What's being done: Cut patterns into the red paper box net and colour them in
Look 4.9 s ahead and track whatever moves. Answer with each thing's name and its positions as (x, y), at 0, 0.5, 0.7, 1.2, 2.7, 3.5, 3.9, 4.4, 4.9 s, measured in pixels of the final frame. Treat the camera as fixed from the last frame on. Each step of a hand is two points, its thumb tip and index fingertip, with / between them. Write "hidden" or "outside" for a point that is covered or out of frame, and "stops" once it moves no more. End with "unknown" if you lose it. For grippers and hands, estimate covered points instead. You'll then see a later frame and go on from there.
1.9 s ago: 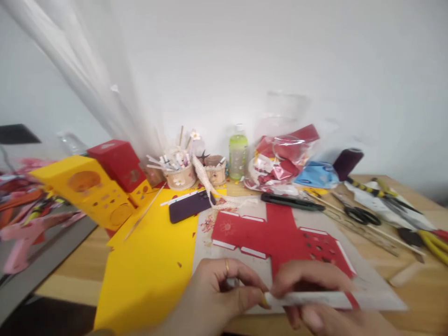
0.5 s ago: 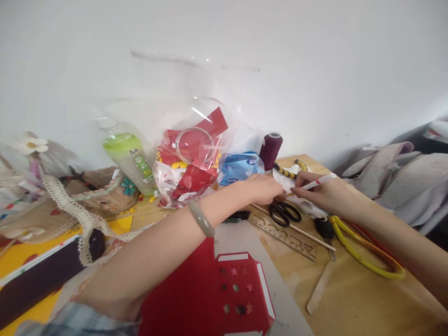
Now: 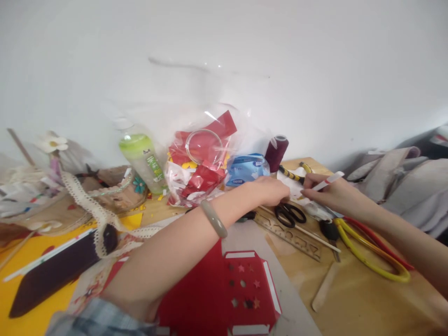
white marker pen with yellow tip: (323, 185) (264, 236) (214, 280) (185, 262) (186, 270) (187, 269) (183, 264) (183, 276) (186, 277)
left hand: (286, 207)/(287, 199) (140, 237)/(163, 246) (105, 300)/(129, 297) (131, 293)/(141, 290) (140, 297)/(138, 293) (138, 297)/(140, 292) (139, 298)/(142, 291) (133, 293)/(141, 290) (134, 292)/(135, 293)

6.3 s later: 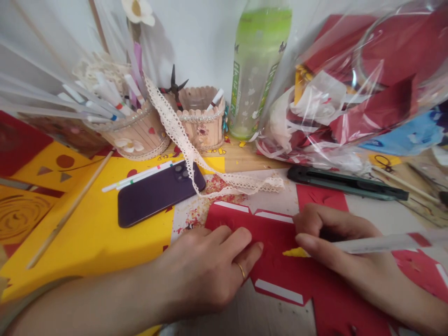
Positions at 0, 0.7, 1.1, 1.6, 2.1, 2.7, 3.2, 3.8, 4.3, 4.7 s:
white marker pen with yellow tip: (378, 245) (360, 259) (354, 261) (359, 260) (352, 260) (357, 261) (359, 263) (372, 247) (361, 271) (358, 270)
left hand: (245, 254)/(257, 247) (245, 255)/(248, 255) (245, 254)/(249, 253) (245, 255)/(250, 250) (246, 254)/(247, 255) (245, 256)/(249, 252) (245, 253)/(250, 249) (247, 256)/(256, 246) (253, 260)/(253, 258) (251, 260)/(255, 257)
right hand: (287, 230)/(316, 250) (275, 242)/(297, 257) (271, 247)/(290, 258) (275, 242)/(299, 258) (273, 243)/(291, 256) (274, 246)/(298, 263) (277, 245)/(303, 260) (292, 222)/(316, 237) (278, 247)/(309, 268) (276, 245)/(307, 266)

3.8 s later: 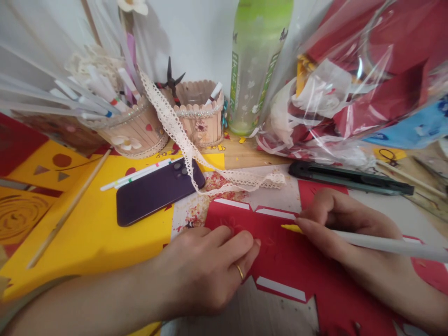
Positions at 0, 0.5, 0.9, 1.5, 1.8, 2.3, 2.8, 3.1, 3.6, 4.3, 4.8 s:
white marker pen with yellow tip: (378, 244) (366, 268) (363, 267) (363, 268) (363, 266) (366, 268) (370, 264) (367, 268) (367, 262) (366, 262) (359, 268)
left hand: (248, 254)/(257, 243) (254, 258)/(254, 255) (253, 258)/(256, 255) (249, 259)/(255, 254) (250, 260)/(258, 254) (251, 257)/(259, 252) (251, 259)/(257, 253) (251, 260)/(258, 252) (254, 256)/(248, 256) (249, 257)/(248, 258) (250, 255)/(252, 256)
right hand: (294, 219)/(319, 234) (280, 244)/(312, 265) (278, 242)/(310, 263) (280, 246)/(312, 266) (278, 244)/(310, 263) (279, 248)/(311, 266) (285, 243)/(317, 263) (280, 245)/(313, 265) (278, 243)/(308, 261) (277, 247)/(308, 265) (275, 251)/(300, 266)

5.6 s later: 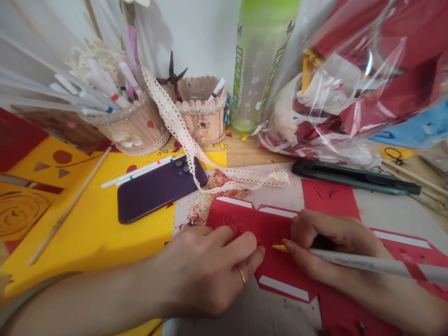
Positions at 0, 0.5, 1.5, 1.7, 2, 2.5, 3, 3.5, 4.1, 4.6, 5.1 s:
white marker pen with yellow tip: (372, 264) (374, 270) hidden outside (416, 298) (389, 295) (391, 295) (393, 298) (398, 295) stops
left hand: (254, 257)/(258, 252) (254, 257)/(254, 255) (274, 265)/(254, 258) (279, 288)/(270, 279) (269, 287)/(277, 270) (267, 276)/(275, 264) (262, 279)/(275, 265) (264, 278)/(275, 265) (264, 277)/(277, 265) (265, 276)/(275, 265) (269, 275)/(277, 265)

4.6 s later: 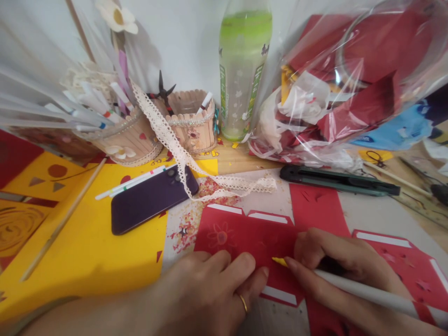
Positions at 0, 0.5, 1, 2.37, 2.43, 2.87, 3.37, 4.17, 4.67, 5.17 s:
white marker pen with yellow tip: (371, 294) (371, 297) (365, 300) (363, 304) (363, 303) (369, 296) (409, 265) (380, 298) (380, 298) (382, 293)
left hand: (251, 281)/(263, 270) (254, 280)/(265, 269) (251, 288)/(260, 272) (246, 285)/(259, 276) (246, 284)/(261, 273) (247, 287)/(262, 272) (242, 293)/(261, 275) (240, 288)/(263, 271) (240, 284)/(264, 270) (240, 284)/(264, 272)
right hand: (287, 264)/(316, 288) (285, 266)/(317, 288) (286, 271)/(312, 293) (286, 271)/(315, 298) (285, 270)/(315, 297) (289, 252)/(306, 263) (324, 228)/(349, 247) (288, 262)/(321, 284) (290, 264)/(323, 286) (294, 259)/(323, 281)

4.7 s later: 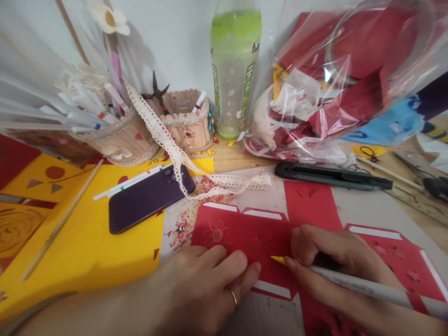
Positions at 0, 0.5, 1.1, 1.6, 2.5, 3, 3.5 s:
right hand: (283, 257)/(314, 278) (288, 253)/(314, 273) (288, 253)/(315, 272) (290, 252)/(318, 274) (289, 257)/(322, 278) (285, 258)/(318, 283) (292, 257)/(327, 278)

